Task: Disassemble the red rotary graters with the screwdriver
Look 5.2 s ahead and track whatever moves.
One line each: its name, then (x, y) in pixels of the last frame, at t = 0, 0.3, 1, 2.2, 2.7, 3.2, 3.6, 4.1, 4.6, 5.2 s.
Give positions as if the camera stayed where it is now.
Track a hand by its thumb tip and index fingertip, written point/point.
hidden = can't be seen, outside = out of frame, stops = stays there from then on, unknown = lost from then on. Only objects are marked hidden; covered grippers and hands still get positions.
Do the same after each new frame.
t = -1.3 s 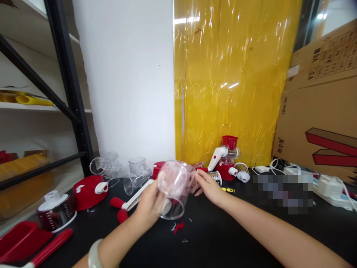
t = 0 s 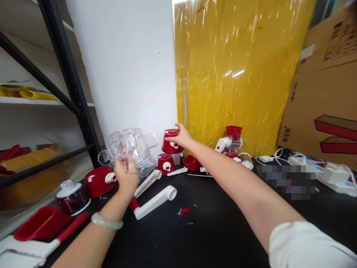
clear plastic grater housing: (129, 148) (126, 147) (128, 147) (199, 178) (179, 165) (166, 164) (169, 168) (165, 169) (163, 163) (167, 165)
red grater base with white knob: (172, 141) (164, 145) (165, 152) (168, 149) stops
black and yellow screwdriver: (202, 176) (202, 176) (202, 176) (202, 176) (202, 176) (217, 177) (215, 176) (211, 171) (215, 151) (226, 149)
left hand: (131, 154)/(124, 146) (129, 155)/(121, 146) (130, 154)/(122, 146) (197, 206)/(182, 164) (179, 178)/(169, 165) (166, 175)/(158, 161) (168, 179)/(164, 162) (167, 177)/(161, 159) (165, 173)/(158, 159) (165, 173)/(161, 163)
right hand: (165, 141)/(175, 126) (155, 145)/(165, 131) (156, 145)/(163, 140) (200, 201)/(201, 167) (201, 186)/(197, 165) (227, 180)/(227, 174) (231, 181)/(226, 175) (223, 176)/(218, 169) (223, 153)/(224, 151) (239, 140)/(239, 145)

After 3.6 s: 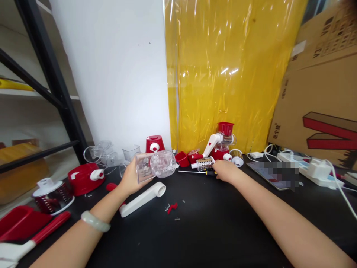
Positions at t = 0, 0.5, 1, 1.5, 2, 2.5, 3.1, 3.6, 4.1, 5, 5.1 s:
clear plastic grater housing: (157, 165) (153, 166) (151, 159) (155, 161) (149, 151) (139, 144) (145, 147) (151, 160) (158, 176) (167, 170) (167, 169)
black and yellow screwdriver: (206, 173) (201, 167) (204, 148) (216, 145) (232, 148) (162, 186) (182, 173) (185, 163) (183, 166) (184, 165) (191, 155)
white crank handle with red grip: (142, 199) (142, 199) (142, 199) (142, 199) (142, 199) (139, 201) (167, 185) (171, 177) (173, 177) (176, 175) (176, 175)
left hand: (155, 176)/(151, 158) (154, 174)/(149, 156) (152, 169)/(145, 155) (152, 169)/(150, 159) (147, 161)/(142, 152) (135, 152)/(136, 149) (137, 151)/(139, 152) (144, 156)/(147, 161) (151, 165)/(158, 173) (167, 181)/(164, 158) (166, 179)/(163, 158)
right hand: (220, 177)/(216, 171) (212, 172)/(208, 166) (213, 149)/(214, 148) (228, 136)/(229, 141) (238, 131)/(241, 136) (157, 198)/(152, 187) (183, 184)/(178, 176) (182, 170)/(180, 163) (176, 188)/(167, 152) (176, 183)/(171, 155) (184, 165)/(183, 149)

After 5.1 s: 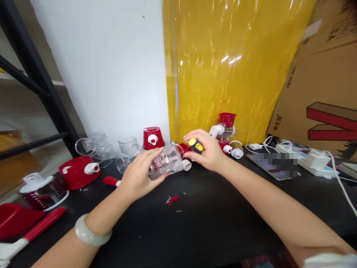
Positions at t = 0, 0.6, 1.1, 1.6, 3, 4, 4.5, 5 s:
clear plastic grater housing: (166, 162) (158, 166) (155, 173) (160, 172) stops
black and yellow screwdriver: (194, 147) (223, 139) (209, 147) (204, 148) (203, 150) (207, 151) (207, 154) (207, 150)
left hand: (165, 172)/(162, 150) (158, 176)/(158, 153) (156, 181)/(158, 159) (158, 179)/(160, 159) (162, 179)/(161, 158) stops
right hand: (185, 158)/(184, 141) (253, 119)/(243, 126) (232, 130)/(225, 137) (226, 132)/(221, 138) (214, 144)/(217, 140) (221, 136)/(220, 142) (224, 132)/(218, 141) (223, 141)/(221, 134)

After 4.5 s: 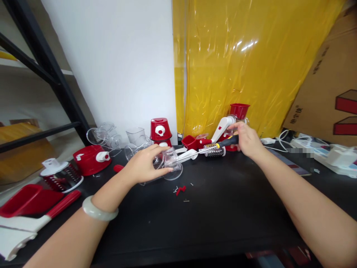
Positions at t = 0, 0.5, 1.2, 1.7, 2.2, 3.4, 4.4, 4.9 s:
right hand: (237, 123)/(228, 132) (236, 131)/(233, 124) (232, 126)/(230, 137) (234, 125)/(230, 134) (238, 122)/(231, 130) (233, 126)/(233, 131) (234, 124)/(231, 132) (230, 127)/(230, 133)

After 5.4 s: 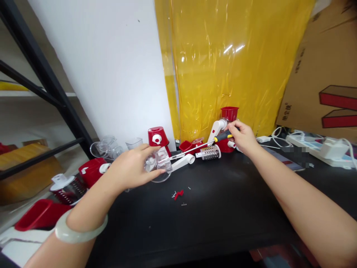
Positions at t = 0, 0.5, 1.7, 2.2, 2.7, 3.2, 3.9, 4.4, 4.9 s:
black and yellow screwdriver: (215, 140) (218, 141) (210, 143) (208, 144) stops
left hand: (164, 170)/(162, 149) (161, 162)/(170, 152) (167, 170)/(162, 150) (166, 169)/(161, 149) (167, 170)/(163, 151) stops
right hand: (225, 126)/(226, 131) (229, 127)/(229, 130) (223, 129)/(223, 134) (224, 129)/(222, 135) (226, 128)/(220, 130) (223, 135)/(224, 128) (229, 124)/(224, 130) (226, 131)/(225, 128) (222, 134)/(226, 125)

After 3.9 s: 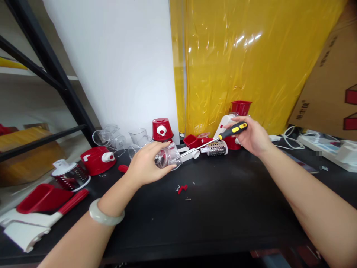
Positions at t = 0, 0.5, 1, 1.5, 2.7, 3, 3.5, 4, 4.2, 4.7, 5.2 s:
right hand: (243, 118)/(236, 124) (239, 125)/(237, 122) (234, 129)/(239, 119) (233, 122)/(237, 125) (247, 114)/(235, 126) (233, 126)/(237, 124) (239, 121)/(232, 128) (248, 116)/(237, 122) (240, 120)/(238, 127) (238, 119)/(234, 128) (242, 119)/(233, 130)

